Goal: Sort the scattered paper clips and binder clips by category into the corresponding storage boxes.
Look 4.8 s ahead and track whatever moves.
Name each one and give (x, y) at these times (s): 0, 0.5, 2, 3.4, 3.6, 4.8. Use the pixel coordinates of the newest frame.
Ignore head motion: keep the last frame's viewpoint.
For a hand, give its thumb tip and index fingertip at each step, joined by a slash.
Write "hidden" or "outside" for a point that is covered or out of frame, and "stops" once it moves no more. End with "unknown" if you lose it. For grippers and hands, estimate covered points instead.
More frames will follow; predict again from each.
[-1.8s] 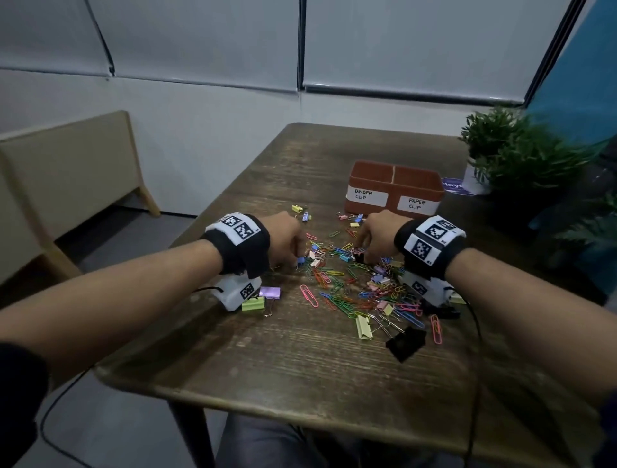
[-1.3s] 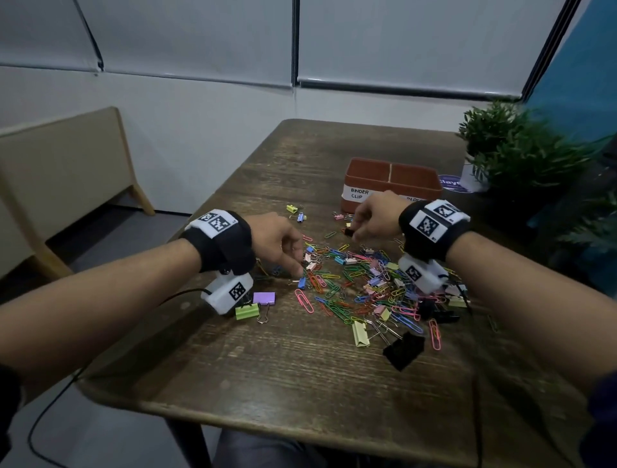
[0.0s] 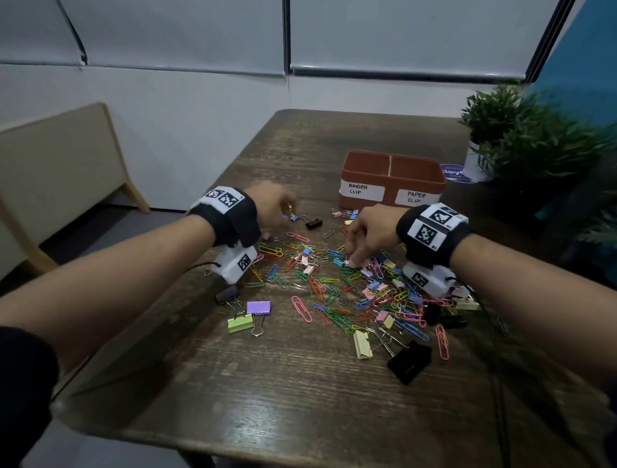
left hand: (292, 226)/(295, 215) (310, 263)/(312, 258) (292, 258)/(291, 255) (265, 235)/(272, 230) (258, 235)/(265, 235) (276, 260)/(289, 245)
right hand: (348, 265)/(351, 254) (344, 250)/(348, 249) (322, 260)/(327, 249) (318, 222)/(297, 225) (311, 241)/(278, 240) (330, 284)/(308, 254)

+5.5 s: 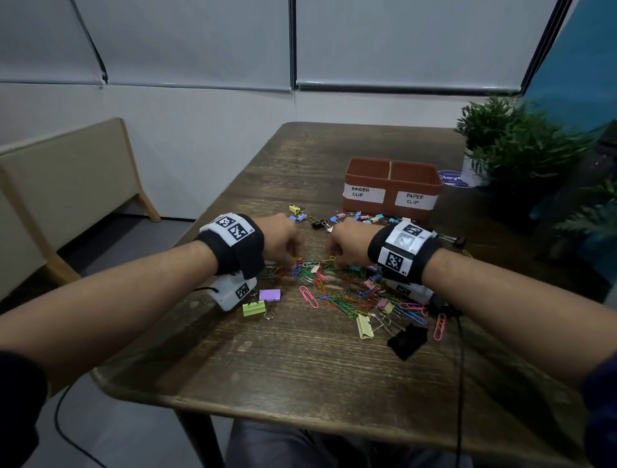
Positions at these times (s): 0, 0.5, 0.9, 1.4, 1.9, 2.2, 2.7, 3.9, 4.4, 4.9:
bunch of colored paper clips: (295, 262) (295, 229) (342, 180) (402, 171) (410, 169) hidden hidden hidden hidden hidden
bunch of yellow paper clips: hidden (343, 226) (420, 170) (422, 214) (430, 212) (428, 206) (426, 194) hidden hidden hidden
left hand: (295, 264)/(299, 256) (297, 238)/(296, 237) (350, 182)/(349, 178) (409, 171)/(406, 168) (414, 166)/(408, 166) (416, 164)/(417, 163) (426, 214)/(417, 214) (387, 215)/(385, 214) (367, 269)/(371, 266) (324, 208)/(322, 206)
right hand: (340, 259)/(340, 258) (345, 234)/(340, 230) (417, 172)/(416, 168) (420, 219)/(421, 214) (428, 214)/(429, 209) (426, 208)/(426, 201) (427, 191)/(428, 185) (412, 200)/(412, 191) (392, 263)/(381, 251) (394, 226)/(390, 221)

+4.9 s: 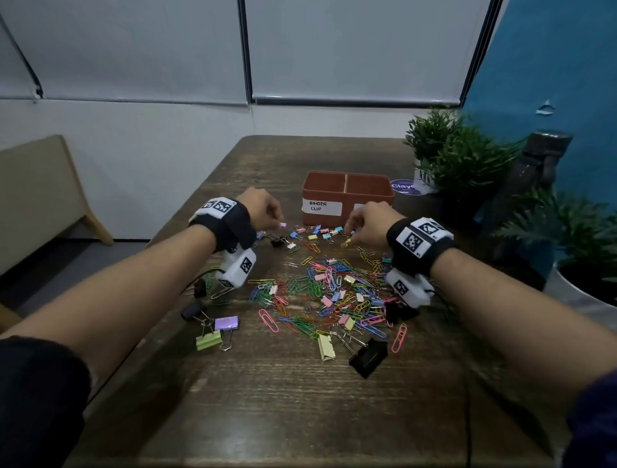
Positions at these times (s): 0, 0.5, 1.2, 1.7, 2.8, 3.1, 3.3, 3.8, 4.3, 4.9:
left hand: (282, 226)/(280, 223) (281, 230)/(297, 226) (271, 256)/(298, 259) (273, 247)/(290, 245) (309, 251)/(331, 248) (299, 247)/(315, 244) (301, 250)/(324, 247) (322, 301)/(325, 269) (313, 282)/(317, 277) (316, 228)/(319, 221)
right hand: (351, 240)/(348, 235) (342, 224)/(341, 225) (330, 247)/(306, 255) (344, 252)/(317, 251) (361, 254)/(336, 256) (367, 256)/(340, 264) (369, 248)/(346, 246) (358, 289)/(343, 263) (358, 279)/(349, 264) (367, 232)/(363, 222)

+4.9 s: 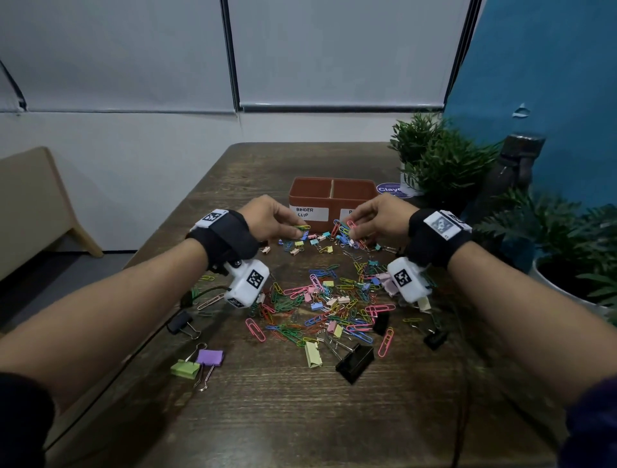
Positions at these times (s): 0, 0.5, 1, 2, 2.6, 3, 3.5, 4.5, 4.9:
bunch of yellow and blue paper clips: (303, 230) (319, 189) (344, 172) hidden hidden hidden hidden hidden hidden
bunch of pink and blue paper clips: (344, 230) (368, 171) hidden hidden hidden hidden hidden hidden hidden
pink binder clip: (389, 286) (389, 286) (389, 286) (390, 288) hidden hidden hidden (413, 250) (409, 255)
left hand: (301, 235)/(305, 227) (321, 192)/(324, 185) (349, 180)/(344, 176) (361, 289)/(370, 272) (360, 281)/(358, 280) (347, 255)/(345, 251) (370, 294)/(369, 286) (312, 244)/(316, 238) (345, 254)/(368, 252)
right hand: (352, 237)/(348, 227) (367, 178)/(370, 169) (368, 189)/(360, 181) (393, 298)/(385, 280) (394, 284)/(391, 273) (398, 241)/(394, 250) (381, 267)/(388, 258) (422, 242)/(435, 235) (411, 256)/(426, 249)

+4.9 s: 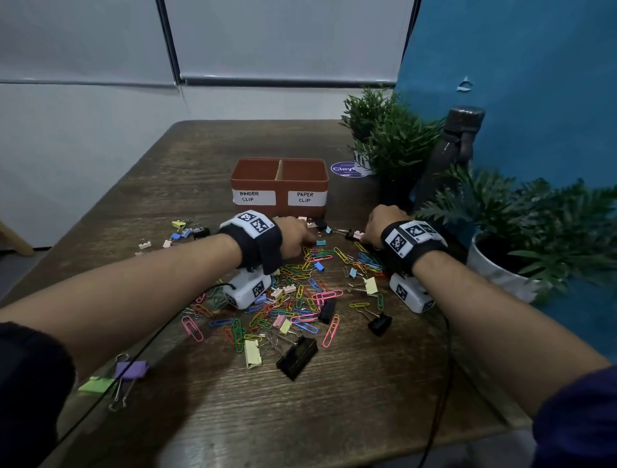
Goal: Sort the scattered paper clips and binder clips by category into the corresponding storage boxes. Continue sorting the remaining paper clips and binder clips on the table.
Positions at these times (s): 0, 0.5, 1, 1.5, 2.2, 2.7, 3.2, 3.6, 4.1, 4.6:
pale yellow binder clip: (370, 286) (370, 286) (370, 286) (370, 286) (370, 286) (370, 286) (370, 286) (366, 288) (358, 253) (357, 252)
left hand: (293, 240)/(318, 237) (303, 242)/(320, 247) (326, 244)/(345, 245) (343, 254)/(354, 258) (343, 246)/(365, 244) (304, 258)/(339, 266) (319, 259)/(352, 268) (301, 269)/(315, 253) (322, 279)/(329, 273) (327, 292)/(327, 289)
right hand: (361, 238)/(376, 229) (362, 235)/(375, 226) (365, 229)/(359, 223) (374, 239)/(361, 236) (376, 232)/(375, 218) (382, 234)/(378, 229) (380, 237)/(379, 237) (352, 282)/(361, 267) (363, 255)/(362, 248) (338, 290)/(346, 273)

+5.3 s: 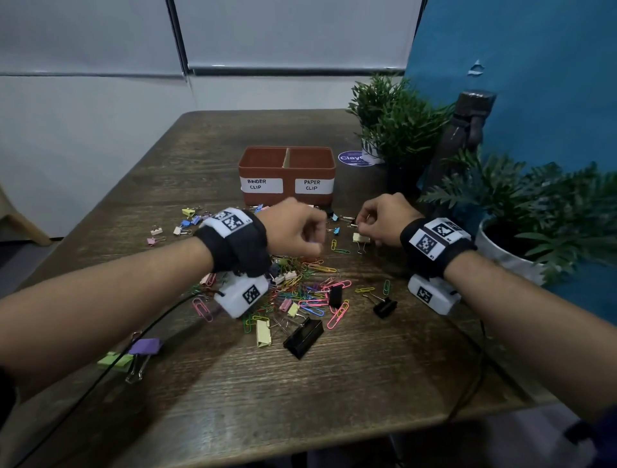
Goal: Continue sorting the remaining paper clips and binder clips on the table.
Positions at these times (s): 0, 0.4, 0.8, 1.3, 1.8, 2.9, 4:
left hand: (317, 246)/(319, 243) (287, 216)/(290, 206) (265, 235)/(276, 237) (279, 260)/(287, 256) (271, 281)/(283, 274) (277, 223)/(282, 217) (266, 266)/(265, 260)
right hand: (359, 226)/(358, 227) (362, 222)/(360, 221) (356, 246)/(334, 239) (332, 253)/(317, 244) (334, 301)/(328, 285) (295, 221)/(283, 220) (317, 250)/(304, 247)

